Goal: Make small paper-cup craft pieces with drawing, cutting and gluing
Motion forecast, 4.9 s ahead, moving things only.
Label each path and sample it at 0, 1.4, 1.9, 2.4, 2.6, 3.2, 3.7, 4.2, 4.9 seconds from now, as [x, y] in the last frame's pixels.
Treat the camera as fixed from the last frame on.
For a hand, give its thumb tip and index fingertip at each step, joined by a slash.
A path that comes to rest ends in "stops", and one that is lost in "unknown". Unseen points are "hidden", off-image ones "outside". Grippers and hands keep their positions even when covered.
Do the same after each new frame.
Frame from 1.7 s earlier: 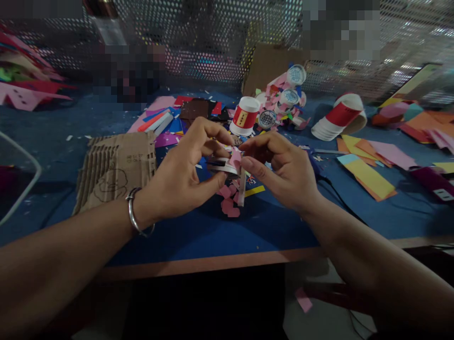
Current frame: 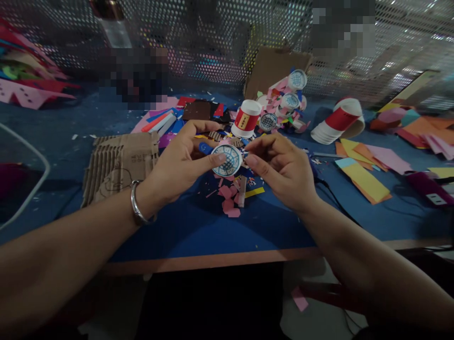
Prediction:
round cup-base craft piece with pink paper: [227, 160] [306, 84] hidden hidden hidden hidden hidden hidden hidden
red and white paper cup: [247, 118] [247, 118] [247, 118] [247, 118] [247, 118] [247, 118] [247, 118] [249, 118] [235, 125]
left hand: [234, 159]/[219, 130] [222, 156]/[215, 135] [218, 151]/[212, 131] [212, 161]/[217, 163] [211, 170]/[216, 171] [197, 160]/[208, 159] [199, 154]/[207, 157] [206, 156]/[213, 157] [226, 158]/[217, 121]
right hand: [242, 158]/[247, 153] [296, 77]/[306, 71] [301, 65]/[311, 74] [274, 124]/[279, 123] [252, 159]/[256, 159] [241, 185]/[242, 189] [254, 146]/[255, 144] [255, 118]/[257, 119] [249, 125]/[259, 125]

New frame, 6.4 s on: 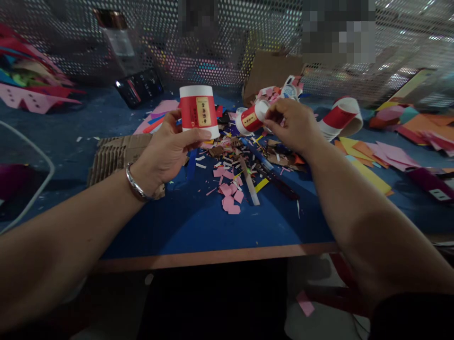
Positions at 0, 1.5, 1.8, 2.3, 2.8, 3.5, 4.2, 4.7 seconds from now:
red and white paper cup: [253, 118] [243, 119] stops
red and white paper cup: [199, 111] [204, 128] [208, 137] [224, 149] [236, 162] [227, 129] [236, 131] [235, 131]
small dark thread snips: [283, 187] [275, 179] [282, 176] [273, 146] [272, 140] [265, 148] [243, 166] [243, 166]
left hand: [213, 136]/[199, 112] [224, 144]/[212, 125] [226, 154]/[218, 130] [238, 173]/[223, 135] [240, 150]/[239, 155] [227, 146]/[222, 118] [242, 159]/[226, 121] [243, 161]/[211, 137]
right hand: [267, 124]/[263, 122] [274, 188]/[276, 185] [281, 182]/[287, 183] [254, 151]/[269, 149] [246, 143]/[276, 148] [266, 133]/[268, 152] [239, 151]/[243, 167] [240, 152]/[246, 172]

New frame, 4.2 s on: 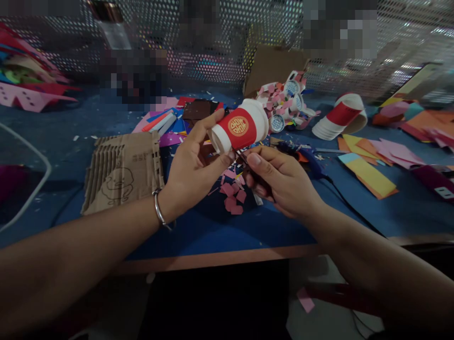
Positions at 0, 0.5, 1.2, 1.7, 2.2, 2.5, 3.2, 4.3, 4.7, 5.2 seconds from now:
red and white paper cup: [239, 128] [238, 129] [244, 135] [248, 140] [250, 141] [252, 139] [255, 134] hidden [261, 135] [262, 134]
left hand: [246, 158]/[229, 118] [247, 160]/[213, 135] [246, 167]/[220, 139] [254, 170]/[223, 147] [258, 173]/[225, 154] [258, 172]/[227, 151] [256, 171]/[231, 143] unknown
right hand: [244, 150]/[246, 167] [246, 152]/[250, 171] [247, 148]/[250, 173] [248, 153]/[251, 179] [252, 155]/[255, 182] [252, 154]/[255, 183] [252, 150]/[253, 179] [255, 157]/[260, 187] stops

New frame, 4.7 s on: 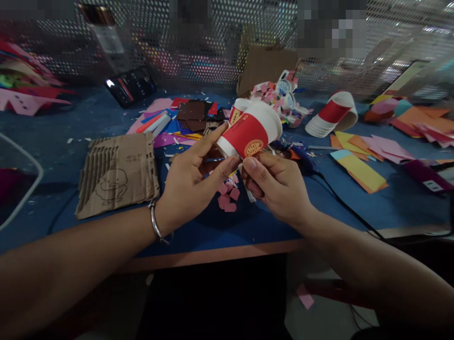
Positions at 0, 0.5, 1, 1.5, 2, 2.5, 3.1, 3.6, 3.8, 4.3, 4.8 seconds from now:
left hand: [243, 160]/[238, 127] [244, 161]/[237, 128] [244, 164]/[237, 126] [247, 163]/[240, 134] [247, 170]/[239, 129] [249, 167]/[239, 124] [248, 178]/[239, 135] [244, 155]/[241, 137] [247, 160]/[244, 137] [248, 166]/[242, 133] [248, 165]/[238, 128]

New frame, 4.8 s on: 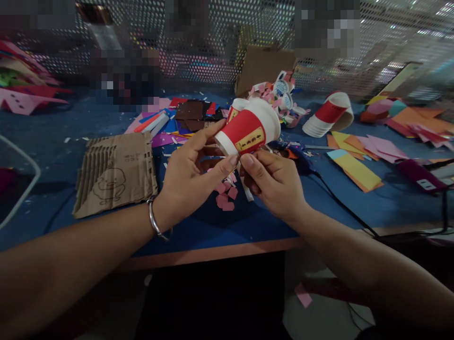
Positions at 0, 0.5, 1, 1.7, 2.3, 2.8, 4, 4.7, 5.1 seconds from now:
left hand: [245, 164]/[235, 128] [234, 153]/[227, 123] [237, 173]/[234, 131] [247, 165]/[235, 132] [242, 155]/[238, 139] [234, 155]/[231, 132] [236, 158]/[233, 130] [244, 162]/[236, 133] [244, 155]/[229, 138]

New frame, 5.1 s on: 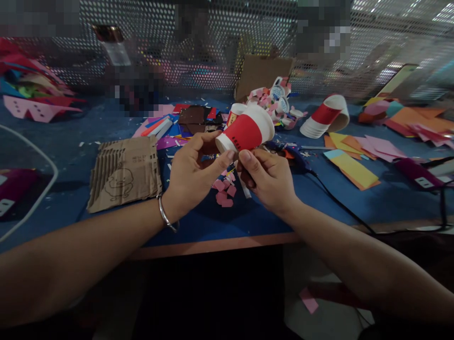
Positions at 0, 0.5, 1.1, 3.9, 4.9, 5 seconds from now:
red and white paper cup: [245, 131] [243, 131] [245, 131] [226, 122] stops
left hand: [240, 154]/[227, 139] [241, 156]/[224, 139] [237, 158]/[223, 137] [224, 136]/[203, 129] stops

